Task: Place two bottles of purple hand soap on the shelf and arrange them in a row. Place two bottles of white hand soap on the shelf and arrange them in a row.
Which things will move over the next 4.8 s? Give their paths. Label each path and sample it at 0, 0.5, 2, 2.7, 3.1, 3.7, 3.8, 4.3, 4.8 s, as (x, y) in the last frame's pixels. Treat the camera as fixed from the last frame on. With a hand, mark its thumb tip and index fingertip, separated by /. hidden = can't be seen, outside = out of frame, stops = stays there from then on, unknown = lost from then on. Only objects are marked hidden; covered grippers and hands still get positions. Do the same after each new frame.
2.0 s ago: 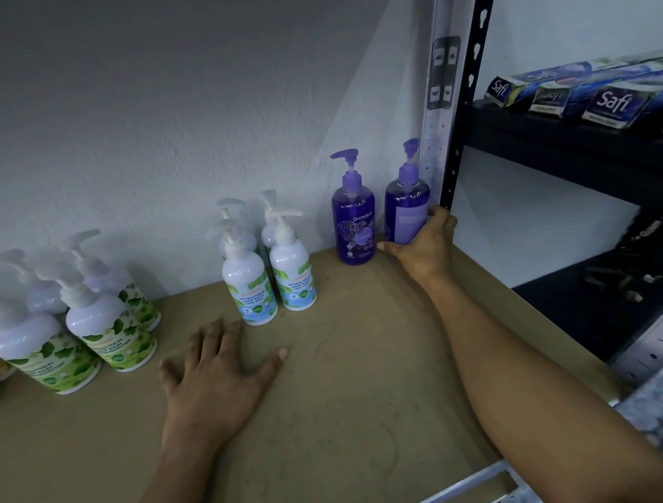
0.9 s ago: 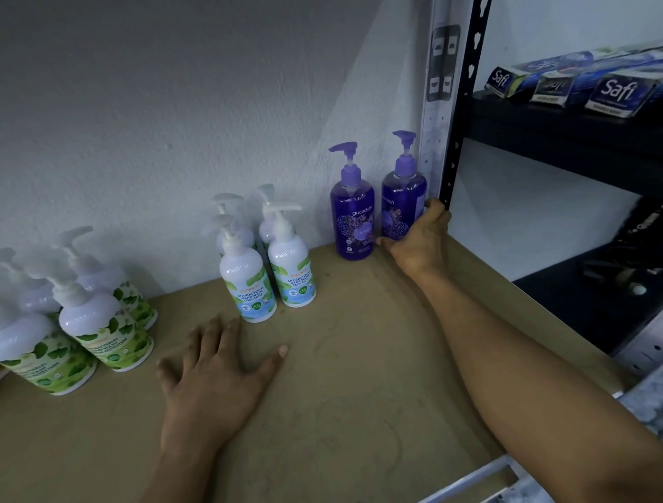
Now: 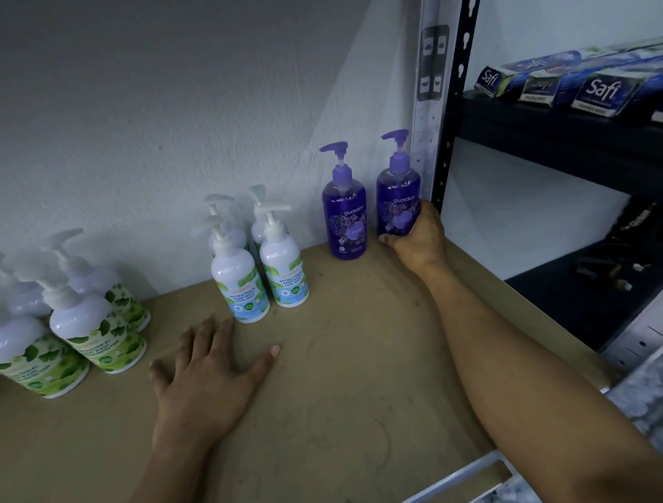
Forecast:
purple pump soap bottle: (398, 199) (389, 204) stops
left hand: (273, 343)/(228, 315) (273, 343)/(227, 314) (266, 353)/(229, 326) outside/(317, 494) outside unknown
right hand: (379, 238)/(407, 204) (377, 239)/(394, 202) (381, 311)/(385, 280) outside/(511, 427) outside unknown

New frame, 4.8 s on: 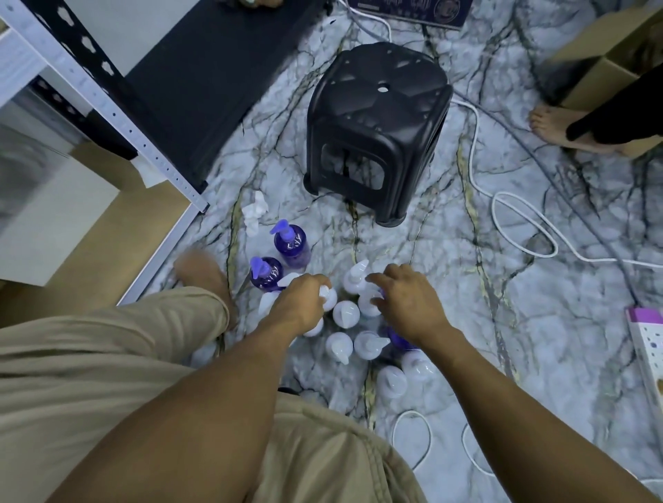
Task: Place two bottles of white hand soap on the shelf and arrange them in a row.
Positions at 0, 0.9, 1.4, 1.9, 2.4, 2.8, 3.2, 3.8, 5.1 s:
white soap bottle with yellow label: (326, 299) (275, 285) outside outside outside outside outside outside outside
white soap bottle with blue label: (369, 303) (352, 283) outside outside outside outside outside outside outside
left hand: (318, 298)/(327, 290) (254, 262)/(271, 251) outside unknown
right hand: (376, 303)/(371, 280) (338, 262)/(348, 258) outside outside outside outside outside outside outside

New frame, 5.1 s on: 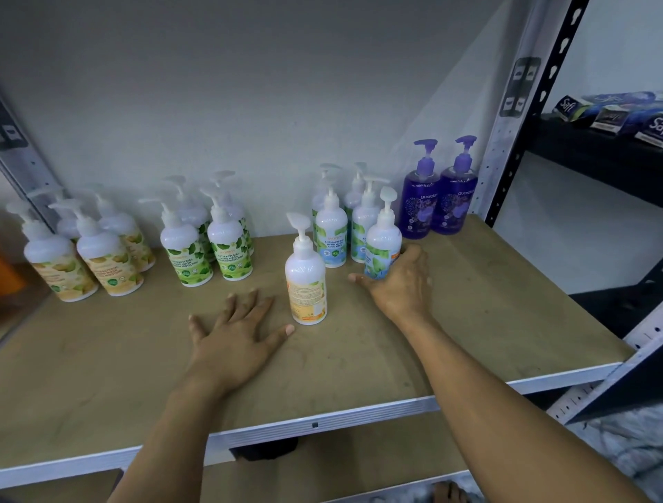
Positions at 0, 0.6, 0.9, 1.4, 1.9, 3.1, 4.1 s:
white soap bottle with yellow label: (306, 285) (306, 285) (306, 285) (306, 285) (306, 285) (306, 285) (196, 316)
white soap bottle with blue label: (381, 249) (378, 250) (378, 249) (376, 251) (377, 251) (377, 250) (367, 259)
left hand: (289, 321)/(270, 290) (289, 322)/(271, 291) (289, 322)/(270, 291) (289, 322)/(270, 291) (289, 322)/(271, 291) (288, 321)/(270, 292) (203, 334)/(186, 298)
right hand: (348, 275)/(397, 252) (360, 277)/(386, 252) (356, 278)/(386, 247) (362, 278)/(389, 253) (368, 278)/(386, 253) (370, 278)/(396, 250) (196, 357)/(209, 314)

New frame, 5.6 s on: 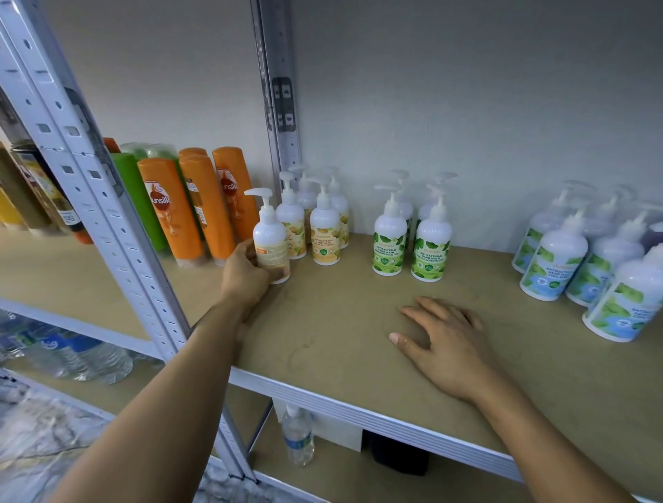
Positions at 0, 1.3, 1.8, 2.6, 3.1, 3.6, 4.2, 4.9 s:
left hand: (290, 271)/(262, 242) (287, 269)/(261, 253) (289, 271)/(263, 251) (291, 267)/(261, 252) (291, 267)/(261, 251) (290, 267)/(263, 251) (316, 321)/(290, 300) outside
right hand: (397, 332)/(400, 305) (394, 332)/(399, 306) (396, 335)/(400, 306) (396, 334)/(400, 306) (396, 334)/(400, 306) (397, 334)/(399, 305) (407, 337)/(420, 308) outside

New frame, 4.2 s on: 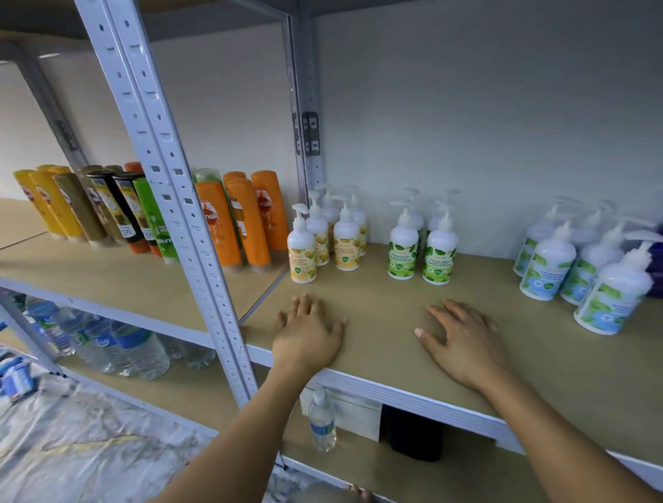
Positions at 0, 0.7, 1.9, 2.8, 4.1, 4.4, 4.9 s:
white soap bottle with blue label: hidden hidden outside outside (583, 343) (568, 337) (543, 333)
left hand: (342, 315)/(319, 299) outside outside outside (572, 343)/(566, 275) (583, 379)/(550, 329) (549, 367)/(527, 321)
right hand: (419, 328)/(429, 305) outside outside outside outside outside (632, 382)/outside

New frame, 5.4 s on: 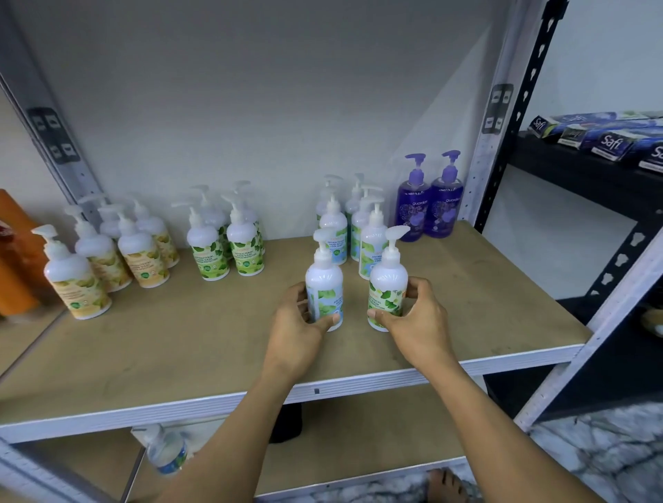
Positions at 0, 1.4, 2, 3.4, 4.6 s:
white soap bottle with blue label: (324, 294) (330, 282) (339, 252) stops
white soap bottle with green label: (386, 292) (388, 289) (399, 281) (318, 291) (203, 273)
left hand: (338, 318)/(321, 286) (339, 304)/(323, 269) (354, 276)/(331, 252) (329, 309)/(317, 278) (218, 299)/(204, 275)
right hand: (369, 311)/(398, 284) (373, 308)/(397, 282) (385, 299)/(408, 274) (313, 320)/(323, 283) (276, 330)/(288, 301)

